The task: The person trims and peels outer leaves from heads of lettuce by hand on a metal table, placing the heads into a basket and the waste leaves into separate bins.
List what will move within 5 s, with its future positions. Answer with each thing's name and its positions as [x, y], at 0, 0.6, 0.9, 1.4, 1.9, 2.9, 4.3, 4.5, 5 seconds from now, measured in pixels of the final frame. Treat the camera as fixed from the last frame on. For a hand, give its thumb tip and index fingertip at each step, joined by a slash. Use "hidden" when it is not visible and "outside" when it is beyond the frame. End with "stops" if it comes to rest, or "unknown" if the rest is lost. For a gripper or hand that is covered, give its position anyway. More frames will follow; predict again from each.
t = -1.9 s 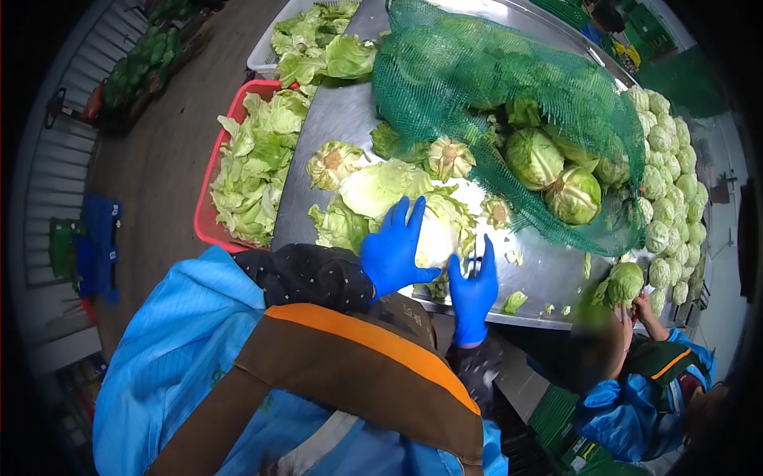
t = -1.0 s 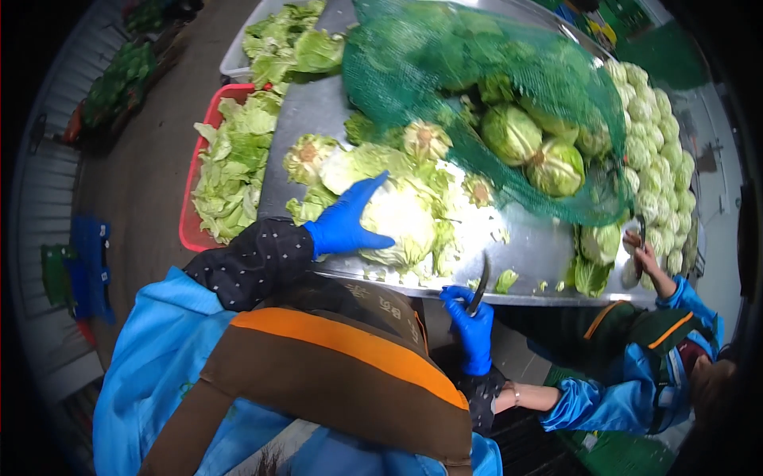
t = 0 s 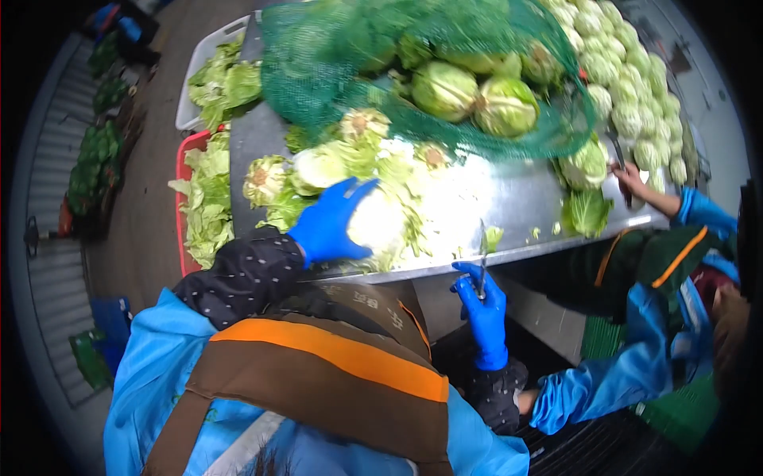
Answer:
pale green lettuce head: [372, 221] [371, 216] [367, 222] [348, 223] [355, 184] [367, 196] [365, 200] [354, 217] [370, 198]
curved trimming knife: [483, 262] [422, 219] [411, 183] [433, 169] [427, 178] [411, 202] [427, 160] [456, 165] [402, 198]
left hand: [366, 249]/[371, 179] [365, 248]/[385, 172] [367, 251]/[380, 174] [350, 256]/[323, 193] [355, 195]/[345, 195] [388, 230]/[367, 145] [366, 234]/[342, 165] [346, 240]/[332, 188] [387, 173]/[374, 146]
right hand: [456, 285]/[457, 267] [431, 231]/[426, 227] [397, 198]/[414, 167] [426, 175]/[442, 164] [366, 199]/[385, 158] [416, 225]/[437, 197] [429, 177]/[435, 168] [444, 180]/[460, 161] [373, 230]/[411, 185]

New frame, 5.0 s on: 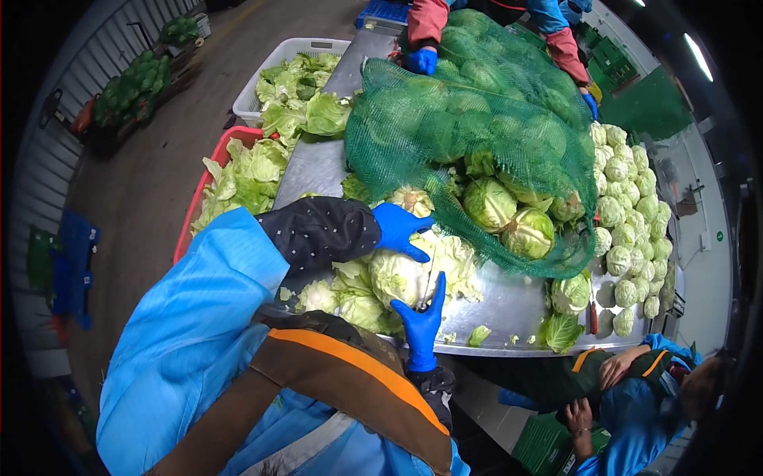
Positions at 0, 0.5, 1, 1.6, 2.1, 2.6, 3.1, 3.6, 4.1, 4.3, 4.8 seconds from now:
pale green lettuce head: [402, 273] [391, 267] [401, 245] [417, 259] [428, 253] [420, 259] [401, 265] [351, 276] [389, 250] [399, 250] [403, 249]
curved trimming knife: [428, 283] [419, 276] [452, 288] [433, 263] [462, 246] [461, 224] [451, 233] [460, 240] [423, 303] [419, 275] [431, 263]
left hand: [425, 259]/[420, 231] [382, 215]/[378, 200] [408, 278]/[390, 225] [419, 287]/[410, 220] [430, 276]/[424, 212] [418, 293]/[416, 227] [382, 289]/[409, 233] [340, 305]/[329, 244] [399, 274]/[390, 203] [403, 277]/[404, 202] [402, 270]/[403, 201]
right hand: [395, 300]/[438, 275] [390, 299]/[419, 262] [440, 296]/[465, 278] [438, 275]/[460, 254] [456, 257]/[466, 251] [453, 245]/[463, 235] [446, 250]/[467, 234] [449, 257]/[473, 242] [398, 327]/[400, 318] [410, 305]/[418, 294] [422, 283]/[430, 280]

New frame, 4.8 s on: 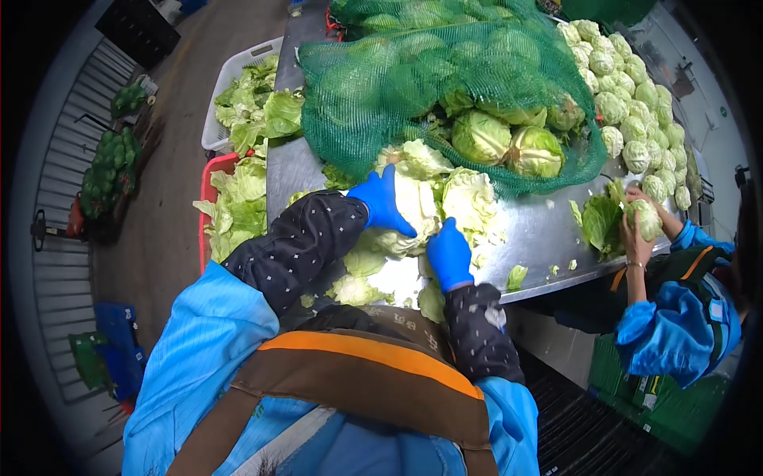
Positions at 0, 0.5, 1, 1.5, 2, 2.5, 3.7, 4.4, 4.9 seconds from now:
pale green lettuce head: [403, 214] [390, 218] [392, 216] [391, 224] [378, 259] [380, 263] [382, 256] [382, 261] [380, 252]
curved trimming knife: [439, 217] [406, 219] [426, 217] [422, 201] [411, 186] [435, 172] [411, 201] [413, 197] [400, 240]
left hand: [409, 236]/[386, 166] [396, 244]/[364, 177] [412, 250]/[369, 185] [409, 249]/[368, 191] [396, 297]/[341, 254] [380, 267]/[350, 238] [344, 399]/[352, 388] [393, 258]/[376, 218] [369, 249]/[348, 229]
right hand: [437, 240]/[444, 234] [415, 245]/[434, 222] [415, 239]/[436, 222] [420, 219]/[421, 203] [417, 208]/[419, 197] [427, 197]/[437, 174] [416, 256]/[400, 216] [412, 213]/[409, 199] [417, 258]/[418, 232]

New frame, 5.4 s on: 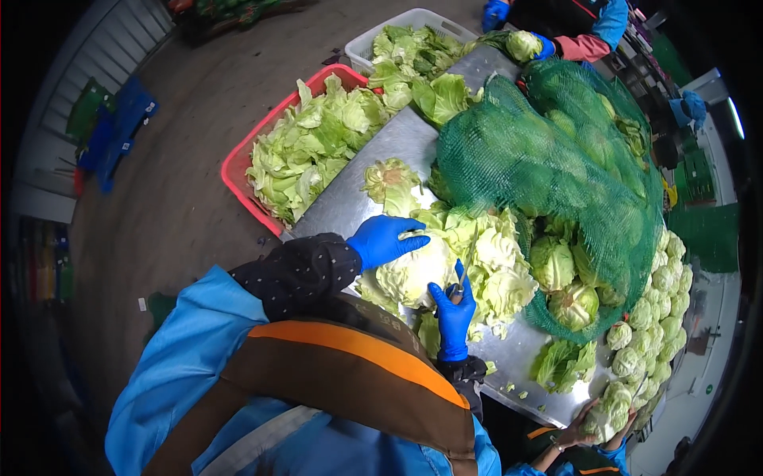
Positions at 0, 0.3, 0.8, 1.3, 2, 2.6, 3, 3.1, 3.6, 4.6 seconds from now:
pale green lettuce head: [416, 269] [409, 268] [379, 240] [327, 213] [219, 239] [385, 246] [411, 244] [411, 238] [425, 251] [410, 249]
curved trimming knife: [463, 274] [459, 267] [434, 236] [454, 269] hidden hidden hidden hidden [478, 263] [447, 223]
bunch of pale lettuce leaves: [475, 240] [475, 240] [475, 240] [436, 242] [365, 172] [358, 140] stops
left hand: [423, 250]/[420, 229] [388, 201]/[387, 200] [373, 263]/[383, 202] [313, 183]/[341, 178] [202, 217]/[219, 195] [353, 219]/[385, 228] [402, 255]/[403, 206] [410, 258]/[419, 195] [423, 285]/[433, 224] [426, 276]/[417, 218]
right hand: [429, 288]/[455, 264] [421, 290]/[450, 264] [423, 244]/[429, 228] [440, 281]/[463, 251] [409, 208]/[410, 181] [387, 280]/[414, 236] [427, 250]/[449, 230] [433, 248]/[447, 231] [464, 267]/[479, 255] [445, 246]/[471, 223]

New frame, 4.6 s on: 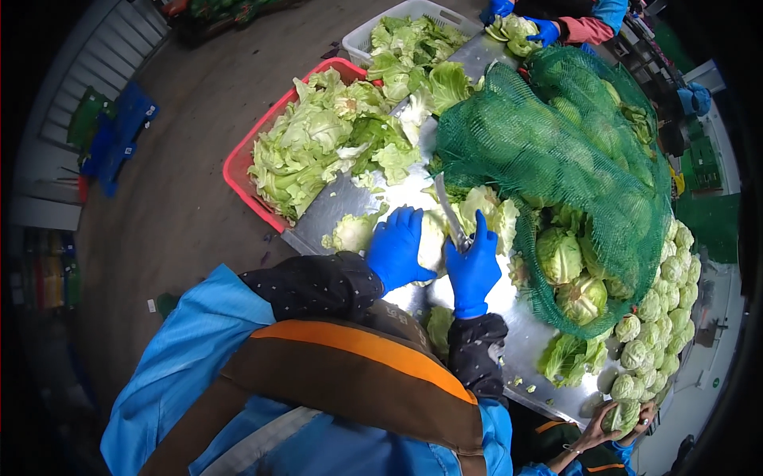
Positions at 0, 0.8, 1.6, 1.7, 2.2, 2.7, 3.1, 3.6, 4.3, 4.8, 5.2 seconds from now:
pale green lettuce head: [415, 244] [390, 238] [424, 235] [427, 238] [413, 233] [413, 235] [406, 240] [386, 213] [361, 208] [361, 230] [366, 212]
curved trimming knife: [452, 217] [457, 251] [445, 263] [445, 253] [460, 276] [459, 251] [456, 233] [449, 223] [447, 221] [438, 224] [423, 270]
left hand: [431, 271]/[421, 213] [387, 263]/[375, 261] [434, 266]/[436, 195] [433, 268]/[434, 196] [421, 264]/[405, 193] [410, 265]/[393, 195] [419, 262]/[406, 198] [397, 244]/[383, 180] [332, 206]/[347, 179] [327, 190]/[352, 187] [342, 196]/[368, 183]
right hand: [451, 240]/[477, 217] [434, 258]/[465, 233] [444, 292]/[447, 286] [438, 282]/[444, 280] [446, 284]/[453, 272] [432, 262]/[467, 241] [433, 263]/[443, 241] [423, 251]/[456, 228] [428, 239]/[438, 237] [411, 236]/[420, 204] [427, 309]/[441, 266]

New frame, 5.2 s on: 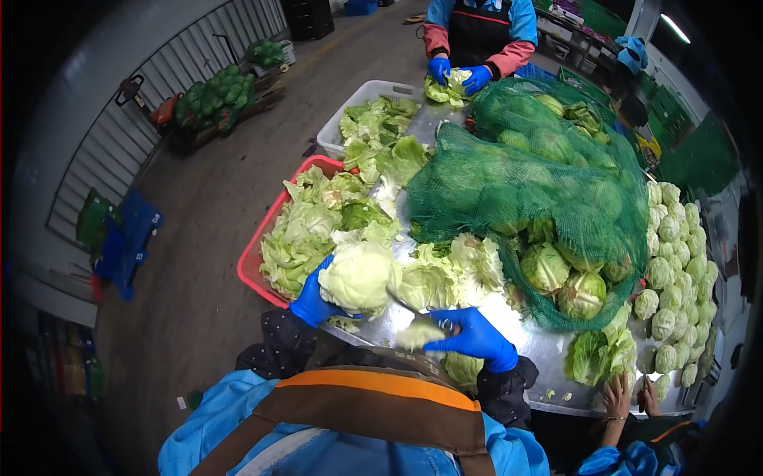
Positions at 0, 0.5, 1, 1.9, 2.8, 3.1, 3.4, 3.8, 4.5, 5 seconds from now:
pale green lettuce head: [360, 277] [371, 278] [379, 289] [476, 301] [651, 338] [649, 294] [649, 294] [649, 294] hidden hidden
curved trimming knife: [417, 312] [395, 282] [436, 272] [511, 287] [620, 352] [619, 336] [605, 324] [572, 352] [389, 252] [440, 252]
bunch of dark green leaves: [600, 353] [600, 353] [600, 353] [600, 353] [600, 353] [600, 353] [586, 348] [557, 358] [360, 231] [298, 234]
left hand: [340, 269]/[359, 256] [341, 265]/[366, 261] [380, 301]/[379, 261] [440, 293]/[448, 275] [431, 353]/[446, 313] unknown
right hand: [429, 342]/[432, 306] [400, 292]/[404, 282] [419, 300]/[443, 265] [508, 314]/[480, 299] [636, 344]/[637, 340] [615, 336]/[624, 329] [597, 336]/[605, 330] [564, 357]/[577, 349] [385, 259]/[389, 247] [412, 259]/[416, 253]

